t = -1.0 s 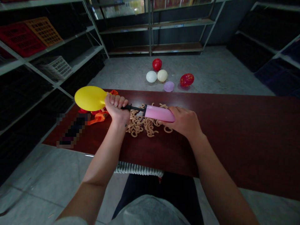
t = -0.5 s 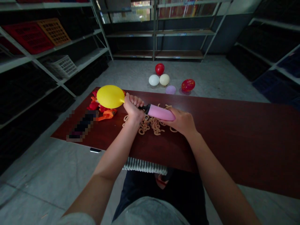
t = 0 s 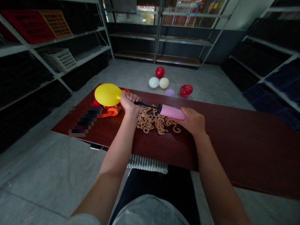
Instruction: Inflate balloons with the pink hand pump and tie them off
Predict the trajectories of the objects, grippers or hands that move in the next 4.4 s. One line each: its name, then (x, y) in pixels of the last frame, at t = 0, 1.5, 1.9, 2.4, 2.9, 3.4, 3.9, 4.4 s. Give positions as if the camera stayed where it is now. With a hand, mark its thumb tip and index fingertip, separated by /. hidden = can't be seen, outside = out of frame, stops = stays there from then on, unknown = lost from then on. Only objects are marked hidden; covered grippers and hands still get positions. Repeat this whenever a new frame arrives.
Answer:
yellow balloon: (108, 95) (120, 91) (112, 93) (103, 92) (114, 90) (121, 93) (112, 94) (103, 92)
pink hand pump: (166, 111) (160, 110) (165, 111) (175, 109) (166, 113) (163, 112) (167, 112) (177, 109)
left hand: (127, 91)/(127, 98) (137, 88)/(138, 100) (130, 86)/(132, 98) (121, 84)/(124, 97) (131, 88)/(133, 99) (139, 90)/(140, 102) (132, 91)/(133, 100) (121, 87)/(123, 98)
right hand: (173, 118)/(180, 111) (164, 119)/(171, 110) (170, 119)/(178, 111) (180, 115)/(187, 107) (169, 120)/(176, 112) (165, 120)/(172, 110) (173, 118)/(180, 111) (182, 116)/(188, 107)

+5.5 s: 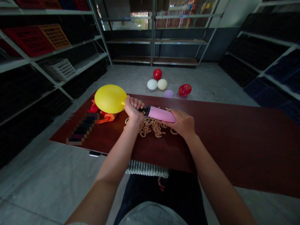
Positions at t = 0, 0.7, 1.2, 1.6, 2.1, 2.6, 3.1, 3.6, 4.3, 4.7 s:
yellow balloon: (111, 99) (97, 99) (100, 98) (115, 93) (109, 97) (97, 101) (96, 99) (112, 96) (103, 99) (98, 103)
pink hand pump: (157, 113) (170, 110) (168, 110) (160, 115) (158, 114) (166, 110) (173, 110) (157, 116) (158, 113) (166, 110)
left hand: (130, 95)/(131, 105) (114, 92)/(117, 103) (117, 91)/(120, 105) (135, 92)/(138, 107) (131, 95)/(134, 106) (116, 95)/(119, 104) (112, 89)/(116, 105) (128, 94)/(131, 108) (125, 93)/(128, 106) (116, 94)/(119, 105)
right hand: (162, 121)/(168, 111) (180, 114)/(184, 104) (178, 115)/(181, 105) (165, 121)/(170, 112) (162, 119)/(167, 110) (176, 114)/(179, 104) (178, 115)/(183, 105) (163, 125)/(168, 113) (164, 119)/(168, 109) (178, 115)/(179, 104)

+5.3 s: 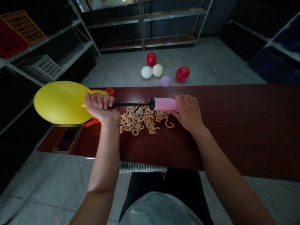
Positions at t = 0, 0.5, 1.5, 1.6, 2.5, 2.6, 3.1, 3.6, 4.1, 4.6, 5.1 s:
yellow balloon: (63, 103) (91, 93) (75, 99) (72, 99) (93, 90) (86, 91) (68, 101) (40, 101) (69, 92) (80, 98) (73, 98)
pink hand pump: (159, 104) (149, 111) (161, 105) (163, 104) (151, 112) (151, 111) (156, 107) (166, 105) (151, 111) (148, 108) (160, 106)
left hand: (81, 89)/(97, 105) (113, 88)/(120, 106) (94, 90)/(101, 103) (91, 89)/(99, 104) (116, 85)/(122, 107) (114, 84)/(119, 106) (100, 86)/(107, 104) (80, 91)/(91, 107) (105, 87)/(114, 106) (106, 86)/(118, 103) (90, 88)/(106, 100)
right hand: (169, 109)/(173, 98) (155, 119)/(160, 106) (173, 107)/(175, 97) (176, 106)/(178, 95) (160, 119)/(163, 110) (160, 116)/(162, 107) (166, 109)/(169, 102) (174, 107)/(178, 99) (159, 117)/(163, 106) (159, 112)/(161, 102) (172, 107)/(174, 100)

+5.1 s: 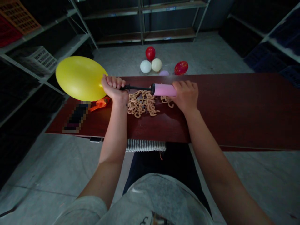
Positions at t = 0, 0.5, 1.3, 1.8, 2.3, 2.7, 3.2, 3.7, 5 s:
yellow balloon: (82, 78) (67, 80) (86, 70) (72, 77) (67, 78) (76, 71) (86, 70) (64, 58) (97, 27)
pink hand pump: (160, 90) (164, 88) (149, 93) (157, 90) (169, 87) (156, 95) (152, 94) (153, 94) (162, 94)
left hand: (96, 70)/(111, 83) (83, 75)/(99, 84) (112, 69)/(122, 85) (104, 66)/(112, 86) (97, 69)/(106, 87) (111, 67)/(118, 88) (121, 71)/(125, 87) (108, 64)/(114, 79) (144, 55)/(145, 68)
right hand: (171, 92)/(173, 86) (171, 91)/(176, 85) (159, 97)/(161, 91) (167, 93)/(169, 87) (179, 90)/(181, 83) (164, 102)/(164, 93) (159, 99)/(161, 91) (161, 99)/(162, 88) (161, 102)/(167, 94)

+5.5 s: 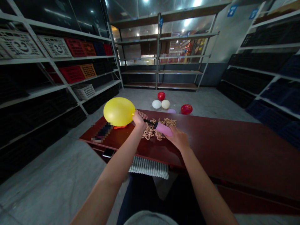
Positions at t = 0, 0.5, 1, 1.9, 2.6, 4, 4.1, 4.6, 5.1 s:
yellow balloon: (119, 112) (97, 97) (108, 99) (113, 114) (110, 99) (103, 98) (98, 95) (132, 95) (125, 107)
pink hand pump: (161, 128) (159, 128) (166, 125) (161, 128) (166, 125) (161, 127) (161, 125) (167, 124) (161, 126)
left hand: (140, 111)/(139, 116) (121, 98)/(121, 106) (132, 94)/(136, 106) (135, 106)/(138, 117) (131, 99)/(134, 109) (126, 100)/(126, 108) (123, 96)/(124, 105) (151, 101)/(151, 110) (144, 108)/(144, 116)

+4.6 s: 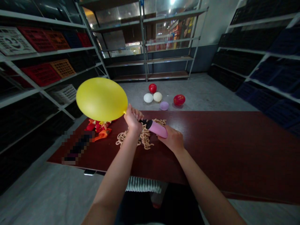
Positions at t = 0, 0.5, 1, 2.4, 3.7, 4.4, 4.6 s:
yellow balloon: (102, 99) (96, 116) (54, 118) (90, 116) (107, 108) (66, 122) (56, 130)
pink hand pump: (155, 128) (148, 132) (147, 135) (148, 133) (153, 127) (146, 135) (145, 135)
left hand: (130, 104)/(132, 115) (124, 113)/(125, 124) (94, 112)/(93, 122) (117, 114)/(116, 123) (133, 109)/(133, 118) (100, 114)/(103, 125) (91, 113)/(98, 122)
right hand: (160, 135)/(162, 130) (156, 137)/(158, 130) (156, 138)/(158, 131) (156, 137)/(154, 132) (159, 135)/(162, 128) (154, 139)/(158, 131) (154, 140)/(158, 132)

